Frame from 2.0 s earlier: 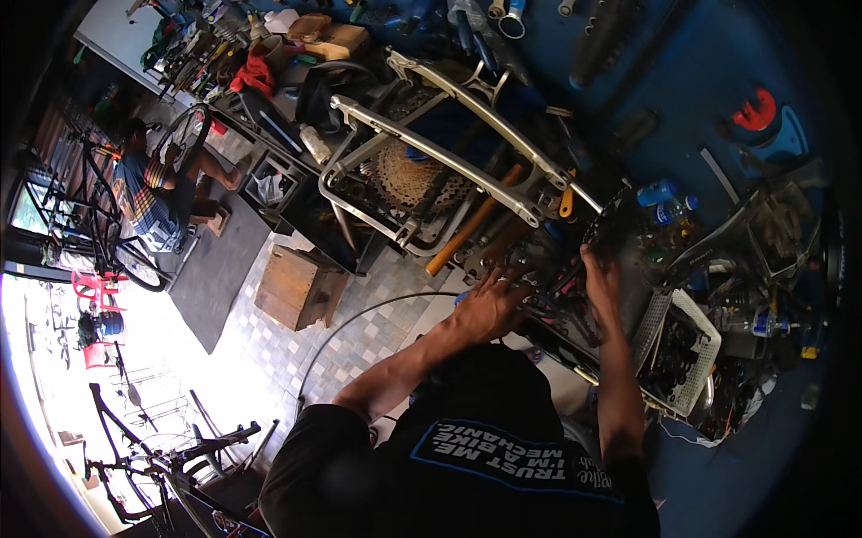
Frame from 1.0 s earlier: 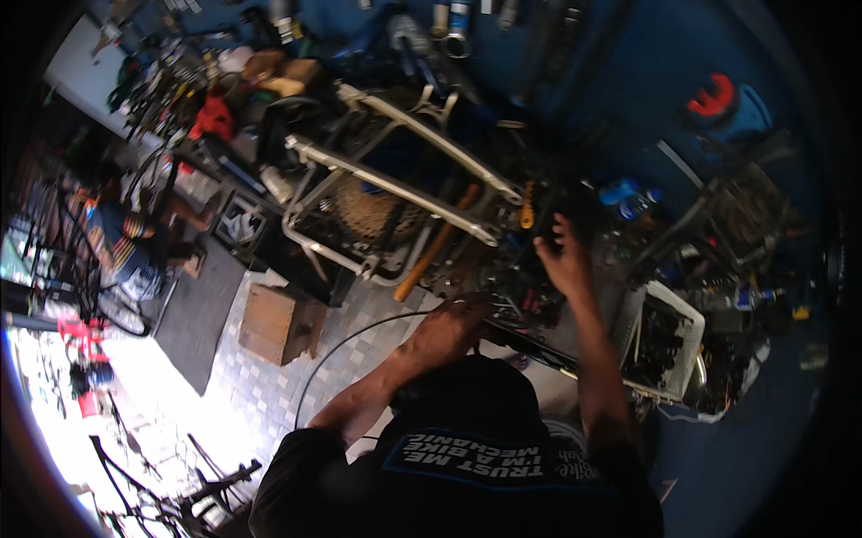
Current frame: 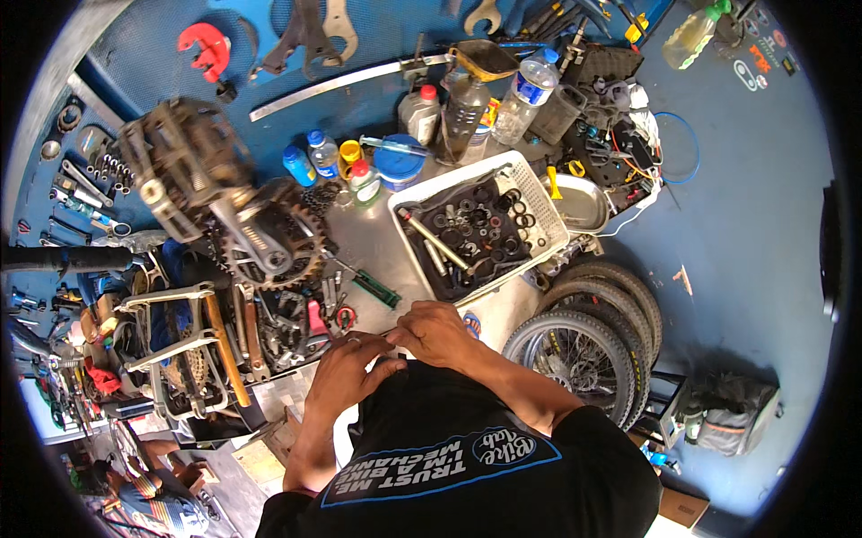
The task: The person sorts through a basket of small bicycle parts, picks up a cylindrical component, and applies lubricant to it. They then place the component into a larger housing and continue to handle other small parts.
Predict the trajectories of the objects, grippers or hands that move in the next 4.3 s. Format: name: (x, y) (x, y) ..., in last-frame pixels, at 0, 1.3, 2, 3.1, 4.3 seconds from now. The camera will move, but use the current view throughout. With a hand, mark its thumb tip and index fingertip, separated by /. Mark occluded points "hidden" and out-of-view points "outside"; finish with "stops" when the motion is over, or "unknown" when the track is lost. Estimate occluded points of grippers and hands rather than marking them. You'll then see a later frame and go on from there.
light blue grease syringe: (393, 145) (393, 145) (393, 145) (393, 145) (369, 146)
white plastic basket: (478, 229) (455, 236) (451, 242) stops
left hand: (401, 365)/(388, 352) (390, 295)/(368, 271) (414, 268)/(387, 264) (464, 260)/(451, 253) (451, 293)/(415, 279)
right hand: (385, 337)/(402, 334) (539, 222)/(536, 205) (545, 196)/(536, 179) (492, 219)/(473, 203) (385, 168)/(376, 133)

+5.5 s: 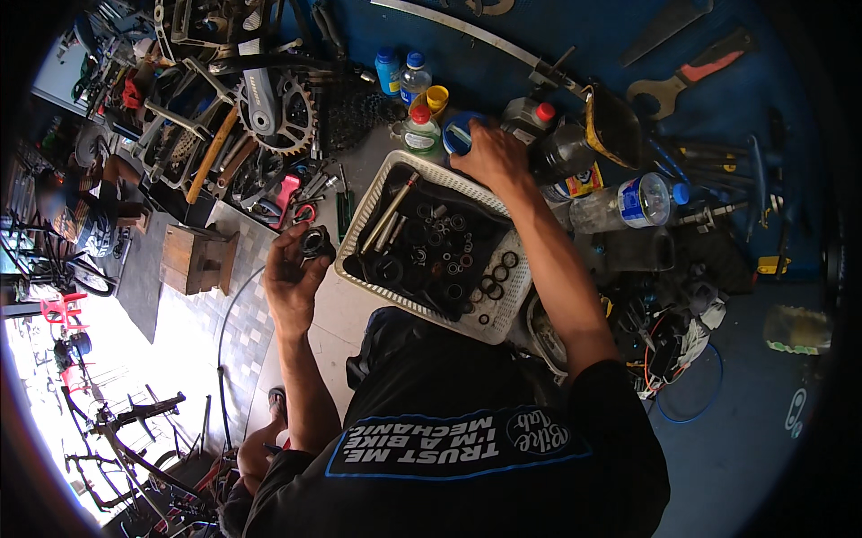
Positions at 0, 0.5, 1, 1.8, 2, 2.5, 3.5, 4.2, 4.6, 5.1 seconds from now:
light blue grease syringe: (461, 136) (431, 188) (408, 220) (489, 215) (491, 206) (502, 207) (445, 200) (421, 194) (511, 213) (534, 226)
black cylindrical freehub body with bearing: (314, 243) (308, 246) (297, 256) (313, 257) (319, 253) (373, 258) (349, 245) (366, 230) hidden hidden
wide black ring cap: hidden hidden hidden (474, 226) (477, 220) (489, 220) (431, 215) hidden hidden hidden
left hand: (326, 260)/(303, 228) (319, 262)/(299, 232) (306, 271)/(287, 242) (320, 275)/(305, 241) (326, 272)/(311, 238) (381, 279)/(356, 227) (360, 261)/(341, 230) (369, 242)/(361, 215) (380, 214)/(374, 187) (402, 220)/(397, 184)
right hand: (456, 158)/(474, 128) (434, 196)/(439, 181) (426, 231)/(421, 212) (468, 223)/(457, 203) (471, 216)/(459, 197) (481, 217)/(473, 199) (436, 210)/(433, 193) (422, 203)/(425, 186) (499, 214)/(509, 199) (519, 223)/(529, 216)

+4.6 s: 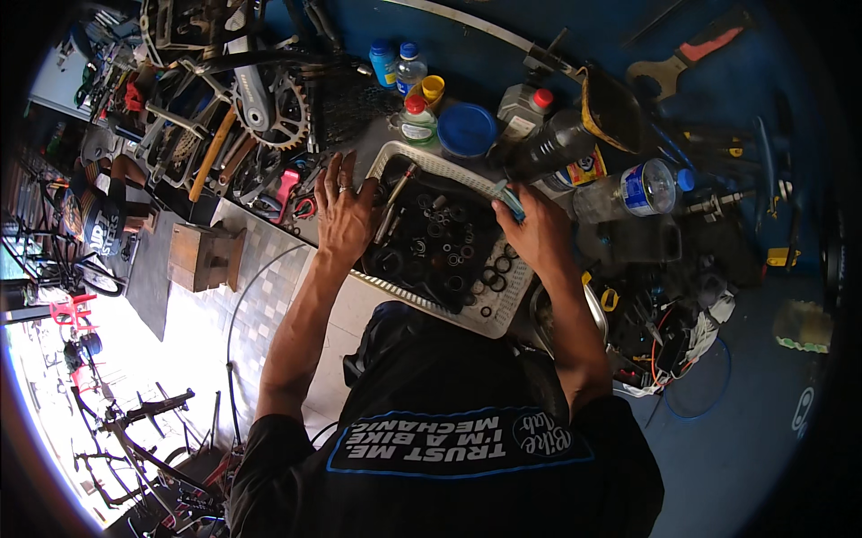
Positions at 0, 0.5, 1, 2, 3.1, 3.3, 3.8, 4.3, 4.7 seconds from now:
light blue grease syringe: (510, 202) (535, 216) (535, 217) (468, 264) (528, 253) (526, 253) (521, 263) stops
black cylindrical freehub body with bearing: hidden hidden hidden (374, 229) (409, 243) stops
left hand: (379, 206)/(371, 179) (401, 211)/(394, 175) (443, 240)/(459, 223) (356, 232)/(368, 225) (376, 231)/(395, 235) (375, 230)/(395, 229) (371, 242)/(393, 226) (358, 234)/(390, 217) (365, 240)/(394, 223)
right hand: (498, 203)/(509, 188) (519, 213)/(530, 205) (518, 216)/(527, 205) (455, 279)/(459, 247) (470, 287)/(481, 221) (469, 283)/(484, 221) (475, 275)/(481, 220) stops

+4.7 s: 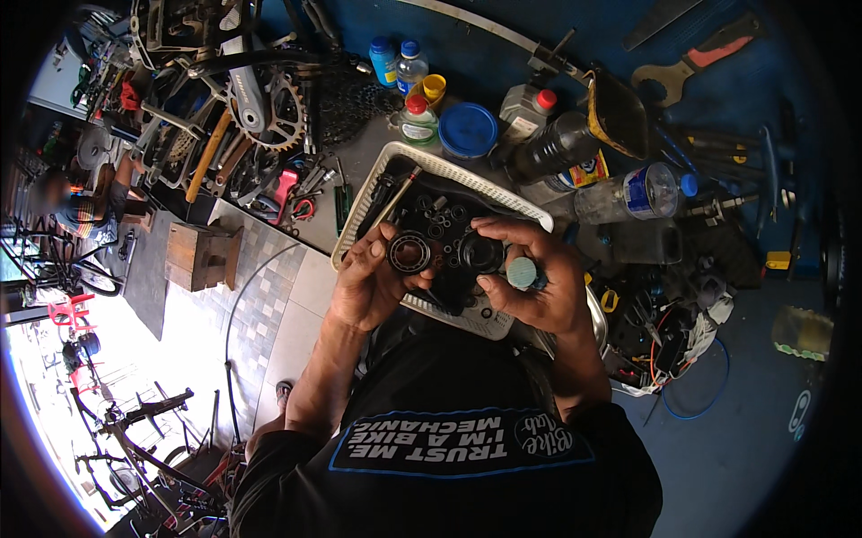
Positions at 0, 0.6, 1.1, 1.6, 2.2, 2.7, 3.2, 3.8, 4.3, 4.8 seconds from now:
light blue grease syringe: (524, 274) (612, 242) (621, 241) (594, 260) (615, 235) (612, 230) (627, 252) (615, 241) (612, 242) (606, 237)
black cylindrical freehub body with bearing: (409, 252) (307, 242) (350, 228) (357, 229) (356, 228) (438, 250) hidden hidden hidden hidden
black cylindrical bearing housing: (481, 250) (574, 209) (582, 213) (598, 201) (593, 211) (588, 201) (608, 221) (591, 214) (586, 216) (579, 211)
left hand: (367, 244)/(396, 226) (263, 229)/(299, 229) (315, 231)/(344, 218) (329, 232)/(352, 221) (328, 224)/(351, 228) (438, 266)/(439, 251) (486, 238)/(480, 230) (455, 223)/(457, 221) (449, 239)/(454, 223) (409, 229)/(413, 211)
right hand: (484, 283)/(487, 230) (567, 232)/(586, 187) (586, 225)/(601, 189) (617, 212)/(599, 204) (594, 228)/(585, 218) (570, 224)/(581, 198) (592, 240)/(598, 223) (574, 235)/(580, 222) (571, 237)/(577, 227) (565, 234)/(570, 222)

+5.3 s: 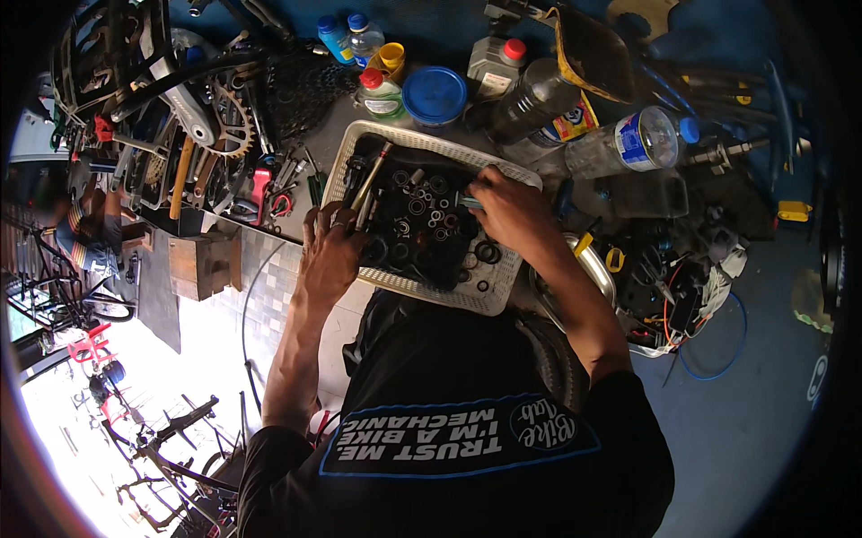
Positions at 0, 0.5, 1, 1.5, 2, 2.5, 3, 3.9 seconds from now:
light blue grease syringe: (469, 203) (464, 223) (476, 218) (481, 220) (440, 259) (468, 189) (483, 177) (496, 188)
left hand: (360, 244)/(366, 231) (414, 257)/(416, 254) (416, 250)/(417, 244) (382, 240)/(388, 232) (390, 269)/(383, 261) (359, 262)/(351, 255) (352, 238)/(348, 225) (384, 236)/(386, 203)
right hand: (478, 211)/(478, 195) (469, 238)/(473, 212) (475, 234)/(483, 207) (476, 232)/(478, 203) (441, 274)/(444, 246) (474, 197)/(478, 182) (480, 187)/(490, 174) (486, 194)/(499, 179)

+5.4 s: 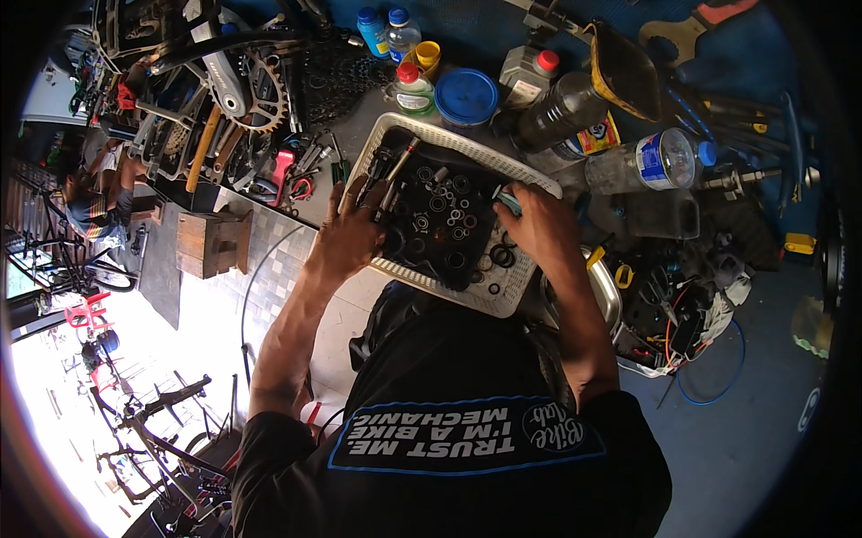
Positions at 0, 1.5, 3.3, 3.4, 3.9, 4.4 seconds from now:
light blue grease syringe: (508, 200) (567, 196) (475, 165) (479, 181) (499, 200) (527, 205)
black cloth liner: (434, 213) (431, 209) (413, 208) (412, 204) (421, 204) (418, 190)
thin black spacer ring: hidden hidden (489, 213) (489, 213) (483, 208) (483, 233)
left hand: (384, 245)/(385, 234) (482, 248)/(484, 236) (354, 216)/(349, 222) (355, 211)/(350, 219) (395, 209)/(380, 212) (461, 236)/(466, 223)
right hand: (499, 207)/(513, 190) (554, 195)/(568, 185) (490, 171)/(490, 161) (498, 192)/(497, 185) (485, 225)/(493, 214) (503, 240)/(494, 226)

